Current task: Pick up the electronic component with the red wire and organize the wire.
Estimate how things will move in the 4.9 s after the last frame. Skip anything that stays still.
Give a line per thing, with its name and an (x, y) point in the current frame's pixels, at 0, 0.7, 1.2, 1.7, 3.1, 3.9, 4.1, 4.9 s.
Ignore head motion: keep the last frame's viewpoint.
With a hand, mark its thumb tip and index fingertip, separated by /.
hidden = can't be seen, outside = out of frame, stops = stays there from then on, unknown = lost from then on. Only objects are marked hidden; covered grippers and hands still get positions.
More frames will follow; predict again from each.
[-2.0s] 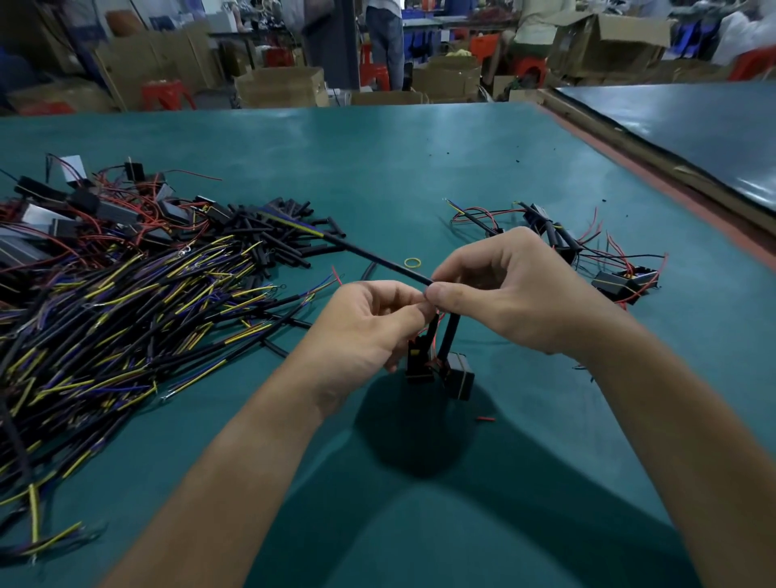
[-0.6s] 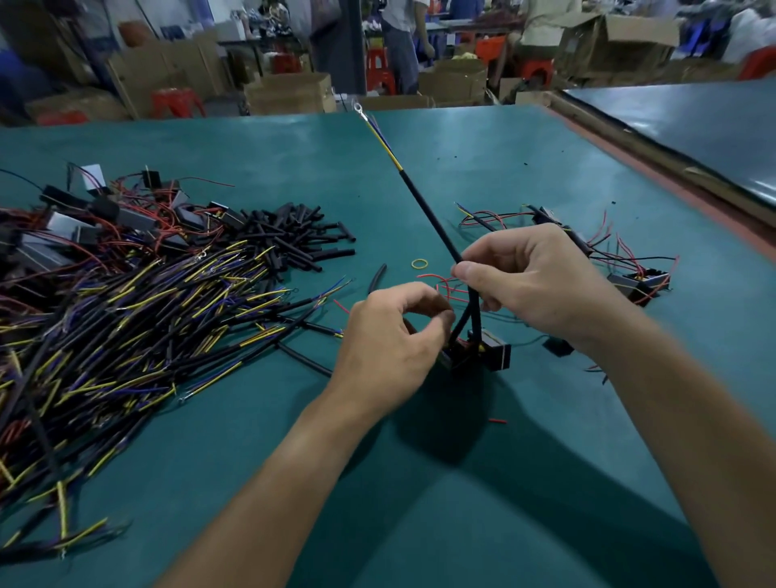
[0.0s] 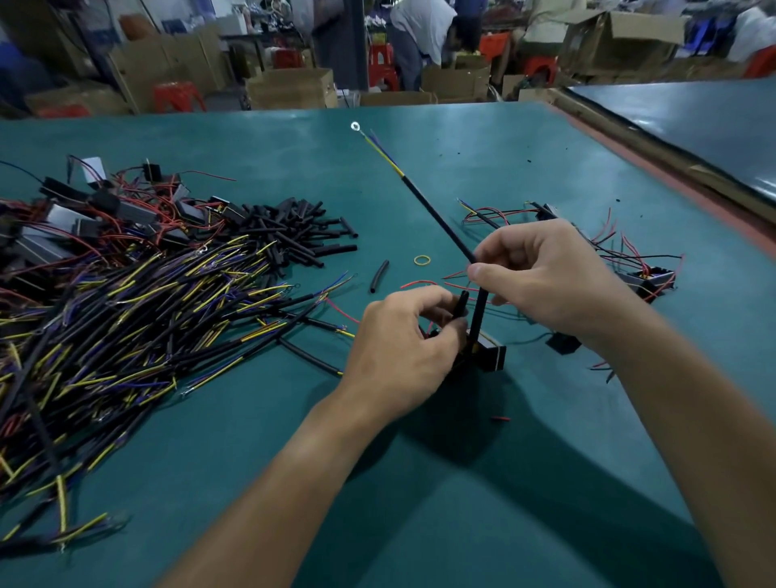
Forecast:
black sleeved cable assembly with two modules: hidden hidden hidden hidden (459, 278) (464, 287) (459, 285) (441, 282)
left hand: (467, 316)/(477, 320) (462, 309)/(472, 315) (464, 300)/(476, 296) (467, 291)/(471, 284) (425, 269)/(434, 267) (428, 276)/(440, 272) (432, 283)/(445, 279) (421, 273)/(433, 271)
right hand: (464, 266)/(473, 277) (457, 279)/(468, 293) (461, 265)/(464, 274) (465, 264)/(462, 272) (435, 305)/(445, 326) (432, 293)/(453, 320) (435, 297)/(452, 322) (414, 335)/(444, 349)

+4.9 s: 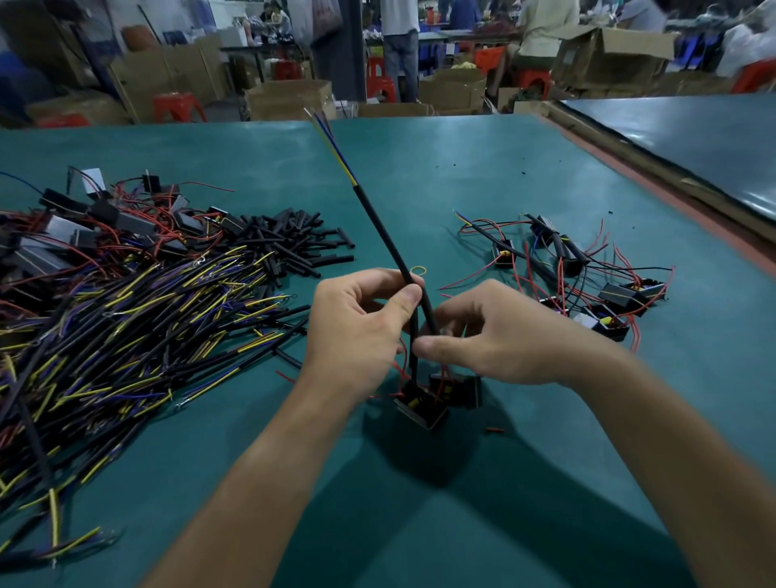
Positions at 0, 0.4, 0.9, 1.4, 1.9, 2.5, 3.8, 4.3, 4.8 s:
black sleeved cable assembly with two modules: (424, 309) (422, 287) (629, 165) (533, 248) (526, 251) stops
left hand: (416, 286)/(427, 283) (413, 275)/(419, 280) (399, 304)/(402, 313) (405, 280)/(383, 315) (372, 291)/(349, 273) (304, 331)/(290, 316) (156, 230)/(154, 235) (119, 180)/(129, 147) (161, 236)/(158, 256)
right hand: (408, 347)/(439, 361) (396, 327)/(444, 359) (597, 191)/(610, 232) (514, 259)/(512, 244) (504, 277)/(488, 260) (335, 402)/(333, 381) (375, 364)/(371, 373) stops

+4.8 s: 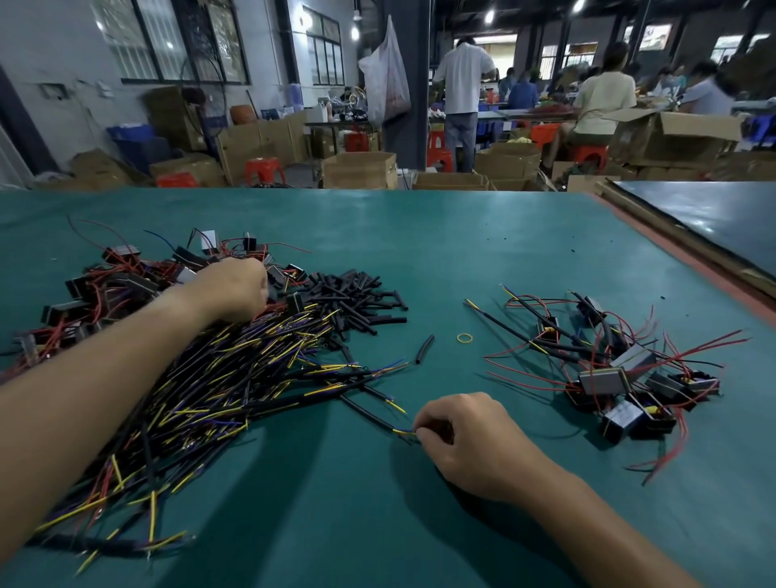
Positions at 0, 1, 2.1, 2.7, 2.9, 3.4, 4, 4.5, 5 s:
pair of black modules with red wires: hidden (456, 394) (460, 442) stops
left hand: (257, 291)/(252, 307) (469, 319)/(464, 332) (444, 391)/(447, 376) (444, 392)/(449, 367) (447, 387)/(455, 373) (452, 378)/(455, 377) (456, 377)/(455, 378) (455, 369)/(458, 380) (418, 335)/(413, 350)
right hand: (422, 424)/(416, 431) (496, 331)/(479, 342) (447, 394)/(452, 395) (472, 378)/(483, 387) (466, 378)/(473, 386) (455, 377)/(454, 383) (465, 371)/(468, 382) (469, 376)/(471, 376) (471, 377)/(469, 357)

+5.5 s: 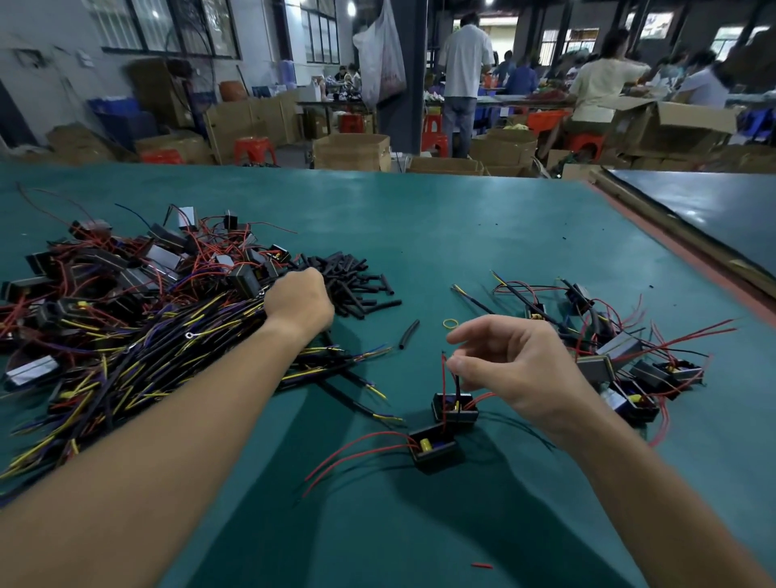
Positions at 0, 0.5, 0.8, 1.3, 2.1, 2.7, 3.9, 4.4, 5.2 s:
short black sleeve tube: hidden (430, 298) (438, 311) (439, 311) (449, 321) (451, 324) (441, 320) (424, 312) (417, 313)
left hand: (315, 302)/(310, 305) (432, 320)/(431, 352) (442, 335)/(456, 352) (441, 340)/(458, 350) (449, 346)/(450, 375) (447, 348)/(445, 383) (437, 344)/(428, 380) (431, 334)/(450, 356) (433, 334)/(459, 345)
right hand: (448, 363)/(448, 349) (440, 365)/(441, 360) (437, 355)/(437, 367) (451, 353)/(447, 354) (453, 354)/(464, 369) (459, 364)/(465, 379) (447, 347)/(452, 371) (441, 356)/(443, 368) (436, 366)/(439, 372)

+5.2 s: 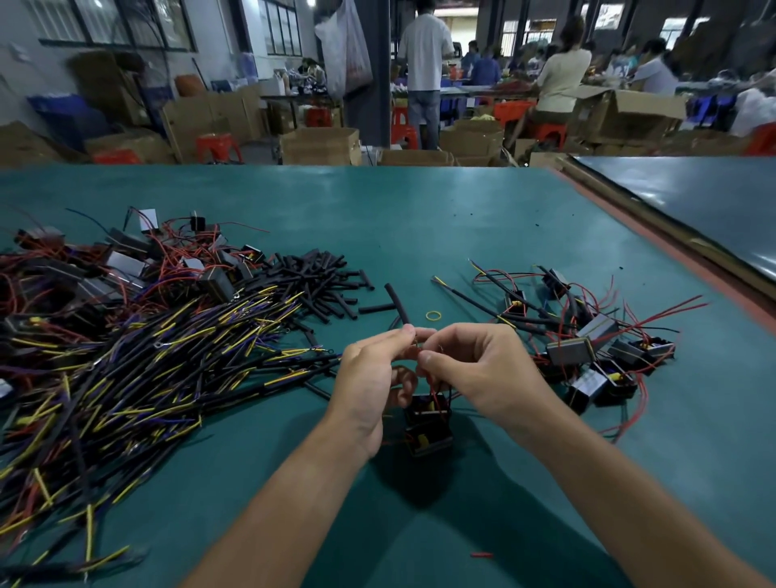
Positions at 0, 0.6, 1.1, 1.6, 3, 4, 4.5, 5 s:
short black sleeve tube: (398, 307) (412, 315) (402, 323) (404, 325) (427, 357) (418, 360) stops
left hand: (415, 327)/(441, 336) (419, 337)/(444, 355) (423, 345)/(409, 380) (417, 332)/(417, 355) (443, 371)/(432, 386) (433, 377)/(426, 383) (436, 384)/(422, 395) (434, 371)/(418, 396)
right hand: (419, 359)/(423, 365) (418, 355)/(428, 329) (418, 361)/(413, 359) (408, 368)/(421, 331) (441, 377)/(426, 345) (431, 396)/(435, 408) (434, 406)/(434, 384) (433, 401)/(428, 382)

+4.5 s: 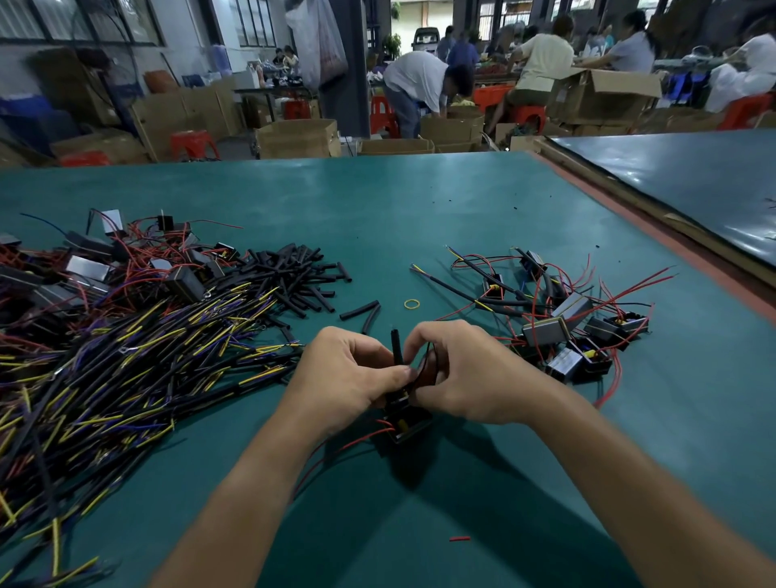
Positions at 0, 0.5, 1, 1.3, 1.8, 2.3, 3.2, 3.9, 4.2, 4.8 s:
short black sleeve tube: (398, 354) (396, 353) (371, 364) (382, 357) (378, 357) (377, 358) hidden hidden hidden hidden
short black sleeve tube: (359, 310) (359, 310) (359, 310) (359, 310) (359, 310) (362, 297) (440, 279) (421, 302) stops
left hand: (413, 372)/(399, 384) (410, 359)/(395, 384) (376, 375)/(381, 350) (326, 343)/(328, 309) (358, 303)/(344, 293) (355, 308)/(345, 316) (421, 338)/(385, 330) (408, 332)/(410, 335) (404, 334)/(417, 332) (410, 350)/(421, 347)
right hand: (411, 394)/(410, 372) (411, 388)/(404, 370) (406, 352)/(399, 346) (408, 340)/(411, 352) (408, 341)/(413, 352) (409, 331)/(410, 341) (432, 298)/(431, 298) (426, 302)/(428, 317) (426, 301)/(421, 307) (427, 301)/(422, 314)

